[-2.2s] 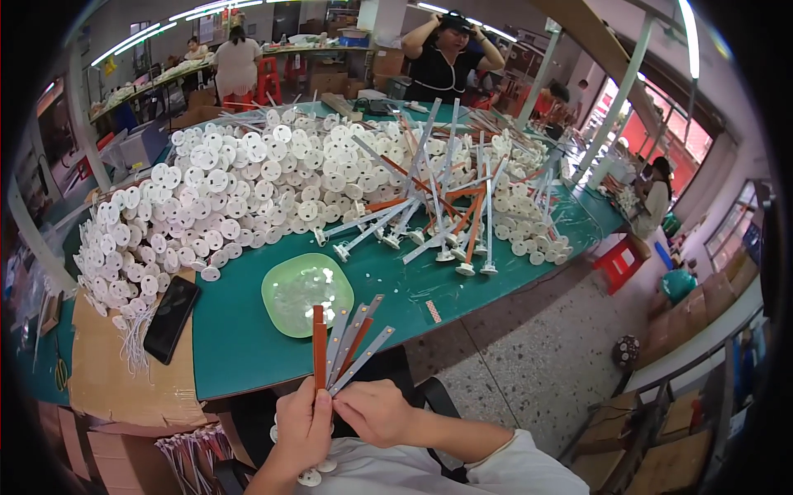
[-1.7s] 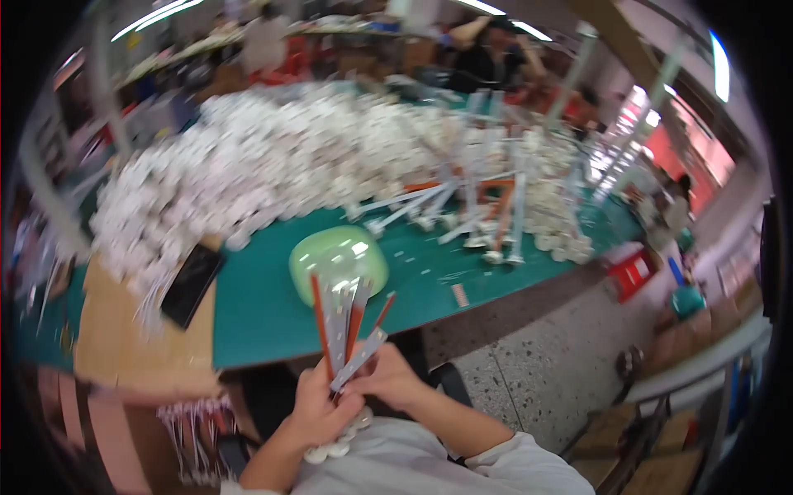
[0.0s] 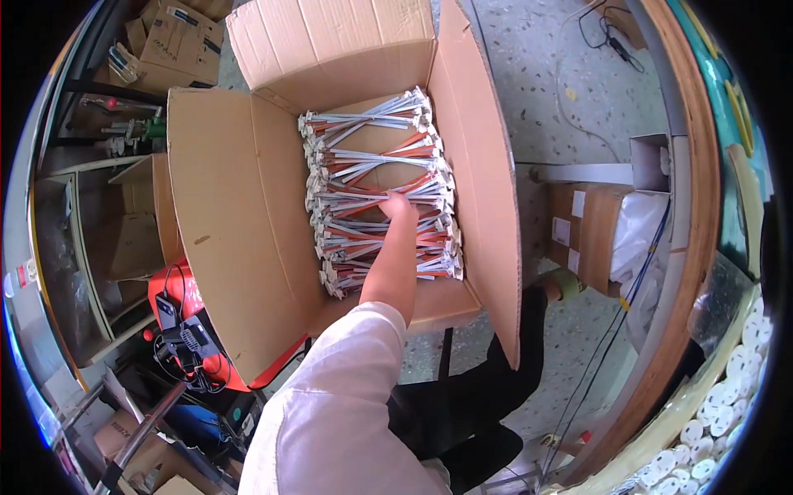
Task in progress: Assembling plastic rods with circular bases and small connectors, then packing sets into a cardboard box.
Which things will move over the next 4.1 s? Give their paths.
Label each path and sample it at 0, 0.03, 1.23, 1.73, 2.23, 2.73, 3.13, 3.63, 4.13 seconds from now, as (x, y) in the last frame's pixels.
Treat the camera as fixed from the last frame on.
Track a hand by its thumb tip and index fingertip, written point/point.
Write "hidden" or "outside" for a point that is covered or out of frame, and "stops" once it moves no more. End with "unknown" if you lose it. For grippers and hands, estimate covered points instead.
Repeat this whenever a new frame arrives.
left hand: (386, 186)/(392, 187) (389, 187)/(397, 190) (470, 227)/(458, 195) (359, 207)/(347, 213) outside outside outside outside outside
right hand: (505, 494)/outside (505, 493)/outside outside outside outside outside outside outside outside

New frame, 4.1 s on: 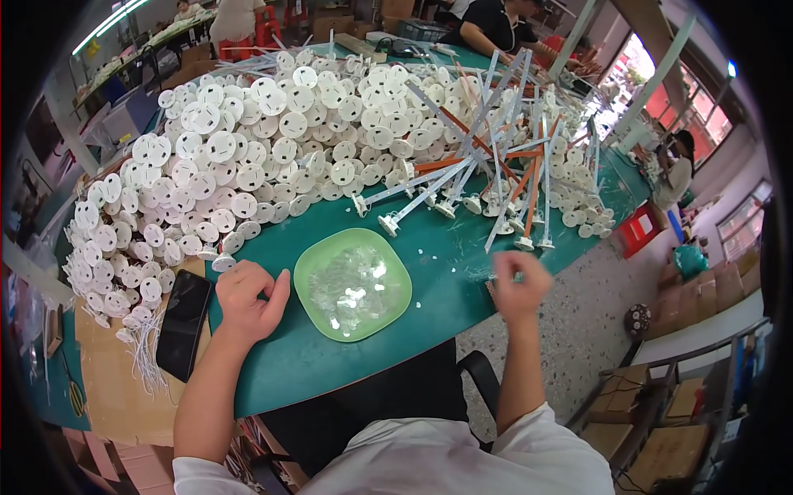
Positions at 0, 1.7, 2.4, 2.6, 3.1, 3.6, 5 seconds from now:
LED strip with round white base: (546, 198) (219, 198) (171, 246) (162, 303) (193, 332) (189, 328) (177, 326)
left hand: (283, 275)/(266, 295) (255, 270)/(288, 290) (269, 294)/(270, 260) (219, 290)/(204, 225) (279, 272)/(274, 221) (281, 273)/(290, 237) (288, 270)/(286, 237)
right hand: (508, 252)/(513, 257) (281, 290)/(272, 286) (305, 290)/(290, 283) (339, 419)/(339, 439) (346, 454)/(360, 456) (332, 473)/(343, 478) (361, 265)/(351, 258)

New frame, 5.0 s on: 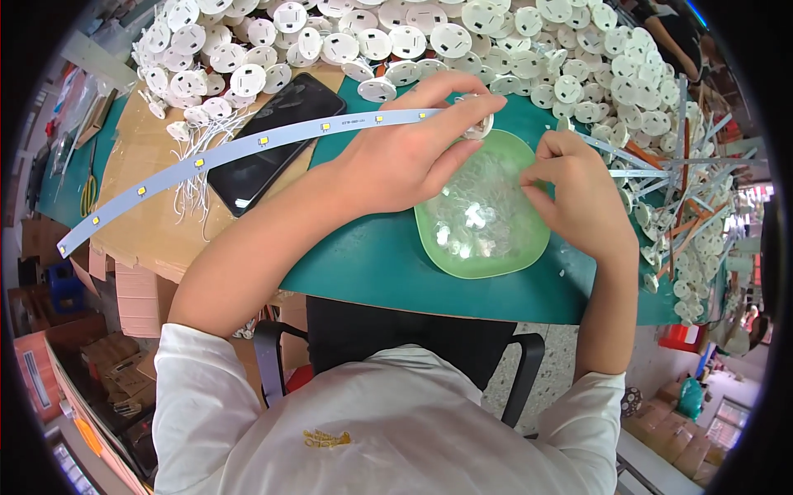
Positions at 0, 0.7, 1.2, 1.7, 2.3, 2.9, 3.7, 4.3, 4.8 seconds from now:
LED strip with round white base: (263, 140) (268, 127) (269, 130) (274, 113) (296, 97) (320, 106) (313, 103) (307, 122) (327, 98)
left hand: (465, 145)/(498, 108) (472, 159)/(499, 123) (471, 162)/(499, 127) (478, 163)/(502, 123) (478, 186)/(506, 134) (490, 215)/(519, 127) (464, 217)/(480, 128) (467, 189)/(476, 117) (475, 167)/(486, 112)
right hand: (534, 193)/(530, 179) (511, 221)/(505, 199) (489, 231)/(482, 213) (503, 210)/(500, 202) (533, 175)/(527, 160) (522, 193)/(543, 187) (504, 190)/(511, 187) (497, 175)/(501, 168) (488, 167)/(495, 152)

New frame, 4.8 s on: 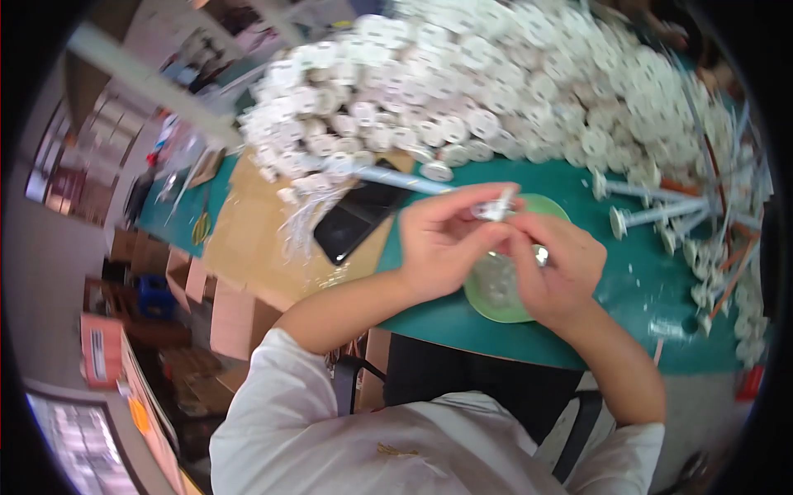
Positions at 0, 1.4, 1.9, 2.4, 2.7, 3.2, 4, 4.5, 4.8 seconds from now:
LED strip with round white base: (403, 181) hidden hidden (243, 195) stops
LED strip with round white base: hidden hidden hidden (732, 290) (732, 280) (676, 367) (473, 319) (459, 277) (372, 278)
left hand: (502, 231)/(506, 187) (248, 212)/(241, 197) (237, 212)/(230, 204) (214, 207)/(203, 207) (281, 305)/(276, 297) (571, 446)/(599, 412) (451, 428)/(470, 437) (445, 422)/(454, 418) (415, 402)/(456, 381)
right hand: (513, 230)/(514, 218) (636, 293)/(637, 295) (631, 299)/(633, 294) (728, 316)/(730, 321) (723, 288)/(723, 300) (637, 392)/(635, 401) (460, 437)/(455, 442) (454, 426)/(447, 422) (526, 350)/(530, 333)

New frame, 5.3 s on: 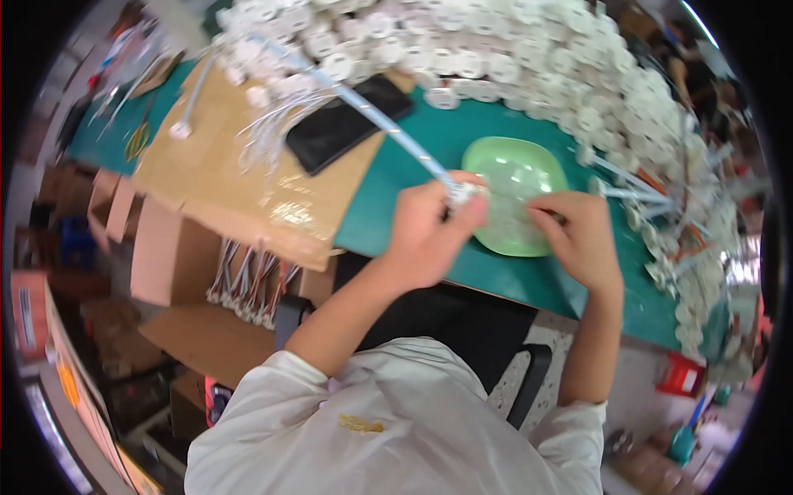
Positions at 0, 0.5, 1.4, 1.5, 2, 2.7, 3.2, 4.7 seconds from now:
LED strip with round white base: (372, 114) (450, 98) (484, 306) (494, 336) (486, 339) (457, 366) (484, 356) (201, 72)
left hand: (491, 204)/(493, 192) (523, 231)/(503, 202) (462, 324)/(545, 325) (441, 351)/(545, 338) (409, 349)/(531, 346) (440, 358)/(515, 330) (441, 353)/(520, 340) (182, 97)/(174, 92)
right hand: (541, 217)/(540, 208) (579, 204)/(578, 192) (472, 362)/(481, 348) (478, 368)/(491, 354) (465, 374)/(471, 368) (489, 361)/(500, 364) (495, 364)/(502, 367) (621, 287)/(633, 286)

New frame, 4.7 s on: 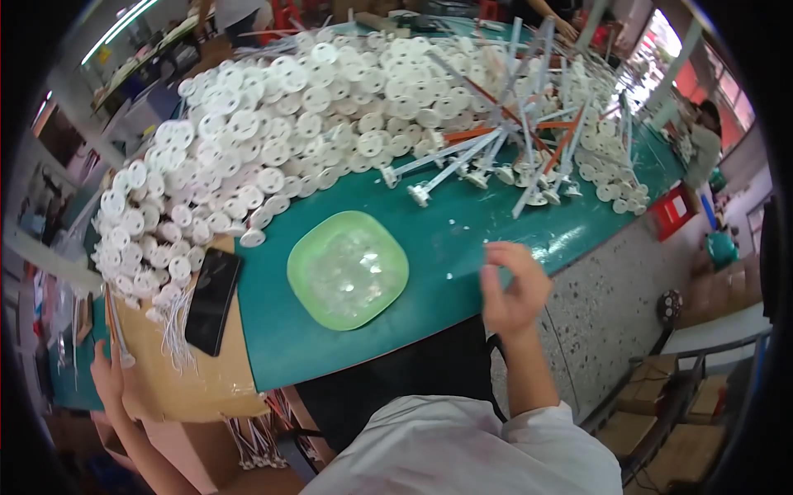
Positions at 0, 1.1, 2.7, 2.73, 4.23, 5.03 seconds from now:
LED strip with round white base: hidden (477, 305) (269, 341) (260, 337) (223, 287) (221, 303)
left hand: (111, 348)/(103, 345) (483, 433)/(474, 370) (357, 447)/(347, 394) (353, 445)/(321, 381) (360, 349)/(347, 333) (349, 355)/(342, 349)
right hand: (488, 259)/(496, 251) (472, 356)/(474, 356) (376, 435)/(370, 441) (372, 432)/(365, 438) (392, 266)/(392, 260) (368, 323)/(360, 324)

